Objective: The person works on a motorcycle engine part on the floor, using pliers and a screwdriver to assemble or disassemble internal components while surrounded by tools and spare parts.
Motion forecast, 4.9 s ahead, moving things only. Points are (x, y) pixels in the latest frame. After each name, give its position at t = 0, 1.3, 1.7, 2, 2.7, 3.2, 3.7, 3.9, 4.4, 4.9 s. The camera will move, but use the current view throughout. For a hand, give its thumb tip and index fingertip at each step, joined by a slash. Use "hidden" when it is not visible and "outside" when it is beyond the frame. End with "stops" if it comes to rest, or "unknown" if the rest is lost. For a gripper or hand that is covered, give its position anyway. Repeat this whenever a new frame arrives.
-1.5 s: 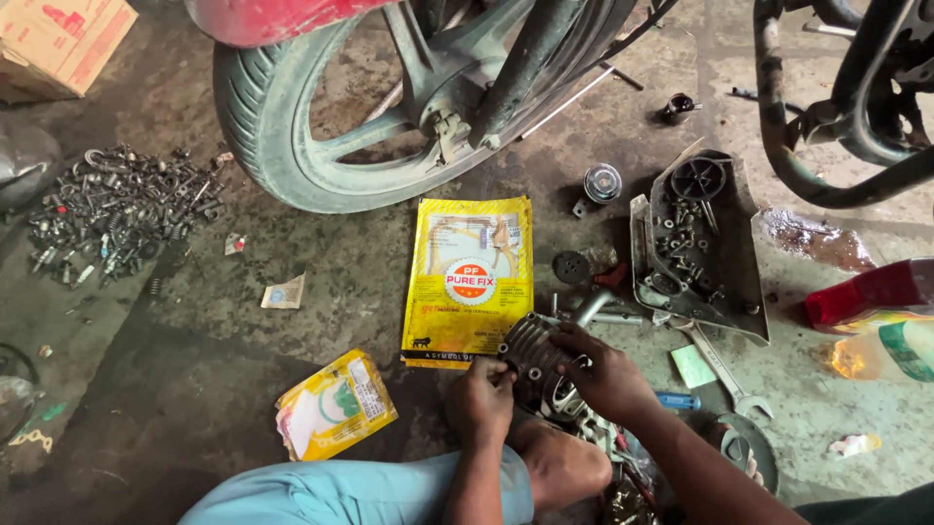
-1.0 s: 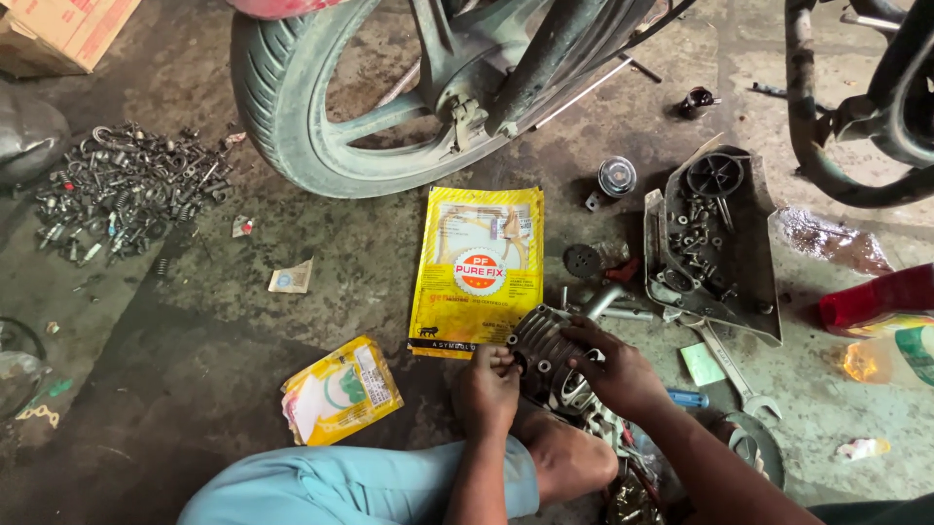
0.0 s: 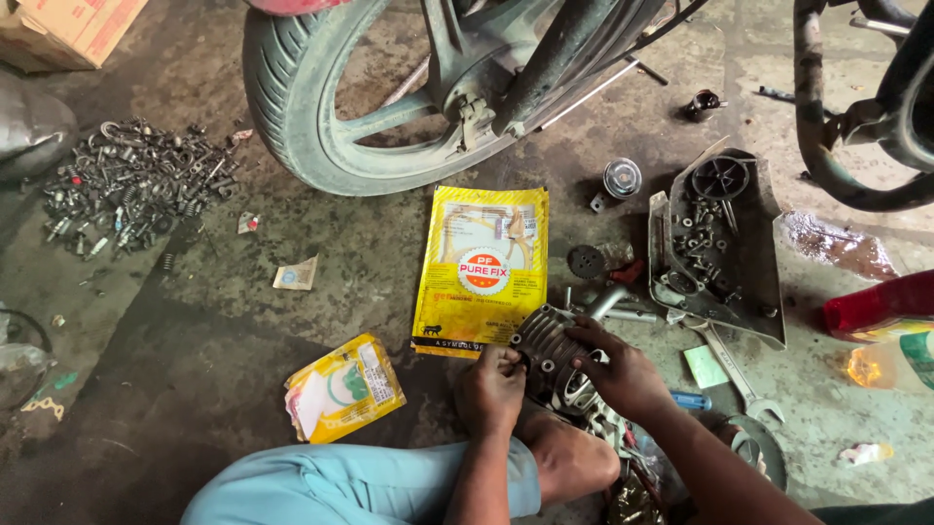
right hand: (573, 360)/(569, 328) (580, 397)/(574, 403) (583, 387)/(574, 398) (579, 384)/(573, 396) (577, 391)/(571, 395) (579, 385)/(573, 394) (575, 389)/(569, 394) (584, 388)/(585, 399) (584, 392)/(577, 395) (586, 397)/(603, 356)

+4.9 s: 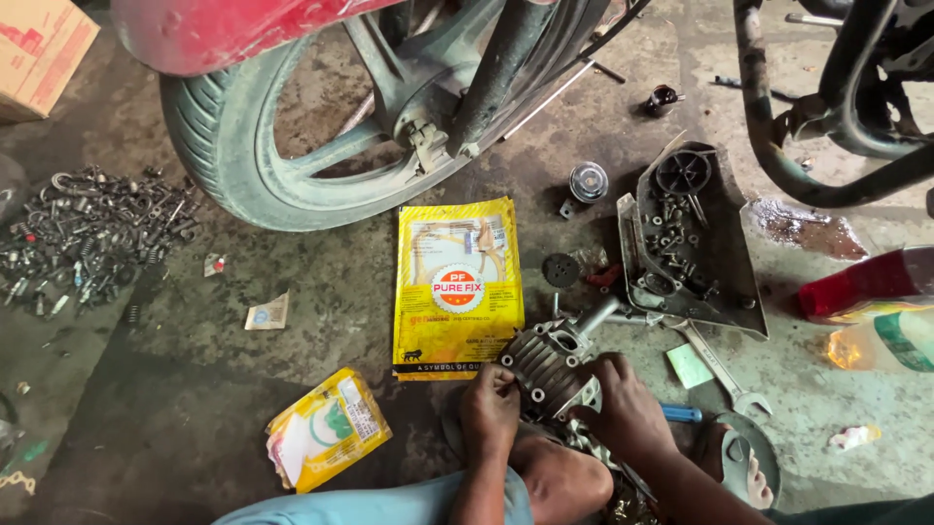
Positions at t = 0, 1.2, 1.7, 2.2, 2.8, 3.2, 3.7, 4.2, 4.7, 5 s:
left hand: (512, 382)/(507, 376) (512, 379)/(507, 374) (511, 382)/(507, 375) (511, 378)/(505, 372) (509, 376)/(499, 372) (507, 378)/(494, 366) (509, 384)/(499, 367) (507, 381)/(499, 369) (507, 375)/(494, 359) (506, 378)/(507, 350)
right hand: (571, 412)/(584, 368) (563, 403)/(556, 338) (568, 405)/(544, 343) (566, 404)/(547, 343) (560, 410)/(549, 338) (561, 411)/(548, 340) (550, 415)/(543, 335) (545, 408)/(525, 337) stops

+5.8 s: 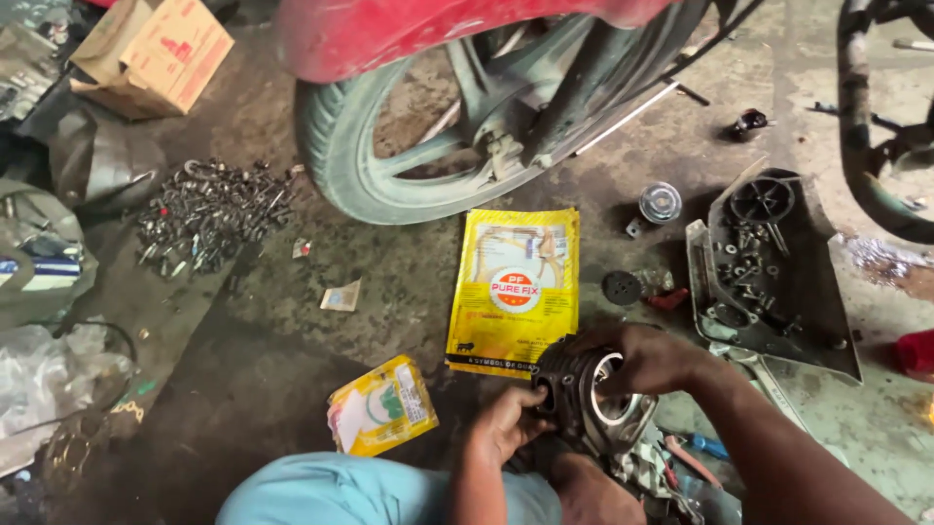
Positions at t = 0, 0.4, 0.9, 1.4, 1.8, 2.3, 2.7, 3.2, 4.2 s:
finned metal engine cylinder head: (591, 391) (572, 380) (576, 382) (571, 382) (570, 384) (566, 383) (569, 383) (567, 383) (553, 372)
left hand: (544, 392)/(551, 393) (539, 380)/(545, 380) (547, 377)/(535, 381) (538, 387)/(533, 378) (537, 391)/(530, 378) (530, 385)/(525, 375) (531, 382)/(525, 373) (533, 381)/(524, 375) (523, 379)/(517, 373)
right hand: (602, 397)/(568, 350) (587, 368)/(583, 342) (593, 370)/(591, 351) (593, 368)/(593, 350) (597, 370)/(595, 352) (596, 370)/(594, 351) (598, 371)/(596, 352) (594, 369)/(593, 352) (564, 361)/(562, 349)

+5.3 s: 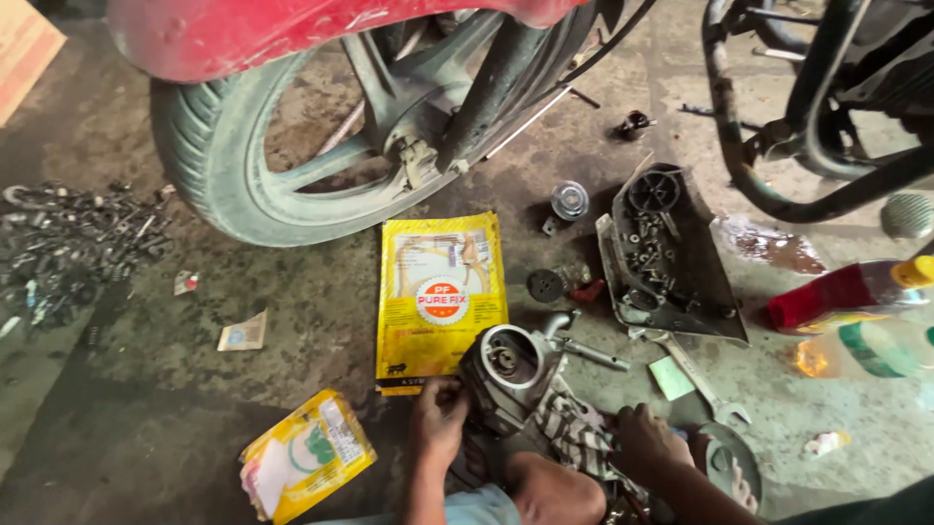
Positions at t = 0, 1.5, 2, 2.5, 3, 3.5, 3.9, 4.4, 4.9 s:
finned metal engine cylinder head: (509, 375) (519, 380) (520, 379) (519, 378) (522, 380) (529, 381) (520, 375) (525, 378) (528, 382)
left hand: (468, 395)/(459, 389) (481, 394)/(468, 391) stops
right hand: (614, 452)/(625, 427) (612, 377)/(573, 347) (595, 377)/(594, 356) (591, 378)/(584, 356) (610, 374)/(581, 355) (583, 364)/(537, 338) (609, 366)/(559, 350) (623, 378)/(557, 353) (631, 373)/(554, 351)

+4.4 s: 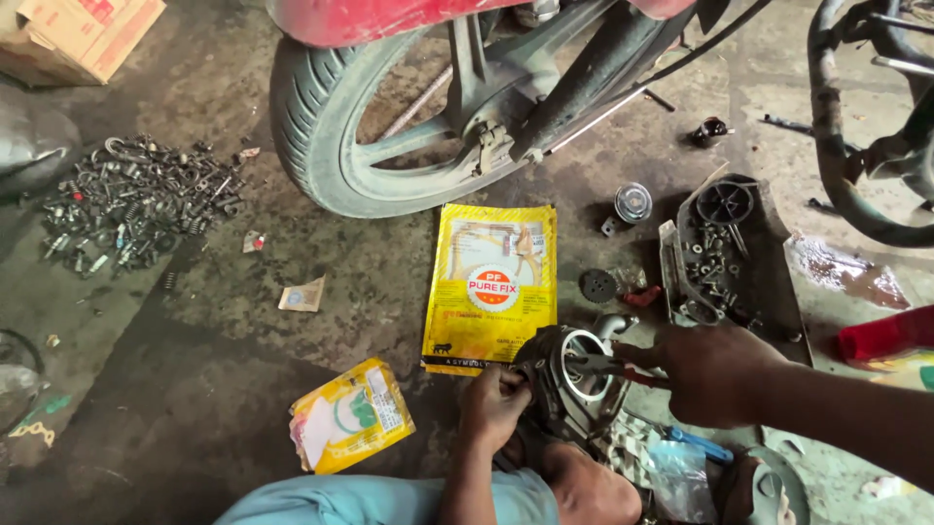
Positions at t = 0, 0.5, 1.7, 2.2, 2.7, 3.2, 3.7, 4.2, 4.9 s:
red-handled pliers: (616, 366) (620, 376) (619, 387) (622, 388) (628, 391) (629, 391) (637, 379) (715, 325) (660, 355)
right hand: (685, 393)/(614, 357) (694, 389)/(611, 354) (705, 423)/(633, 374) (706, 419)/(625, 366) (719, 432)/(631, 373) (711, 432)/(629, 371) (682, 428)/(658, 361) (770, 443)/(747, 378) (656, 458)/(647, 405)

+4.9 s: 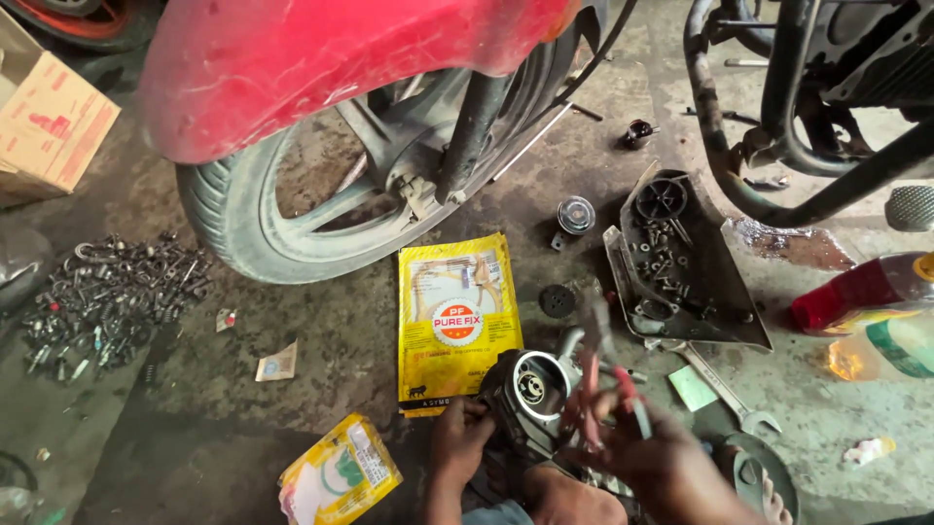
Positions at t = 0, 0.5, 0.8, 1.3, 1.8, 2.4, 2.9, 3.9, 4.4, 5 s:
red-handled pliers: (600, 362) (544, 427) (547, 429) (546, 427) (563, 409) (559, 440) (679, 345) (577, 401) (574, 397) (568, 386)
right hand: (613, 464)/(597, 413) (558, 497)/(539, 458) (564, 485)/(547, 457) (575, 482)/(553, 473) (580, 473)/(565, 440) (582, 462)/(567, 434) (627, 424)/(614, 389) (633, 436)/(612, 412) (621, 434)/(613, 412) (624, 413)/(618, 393)

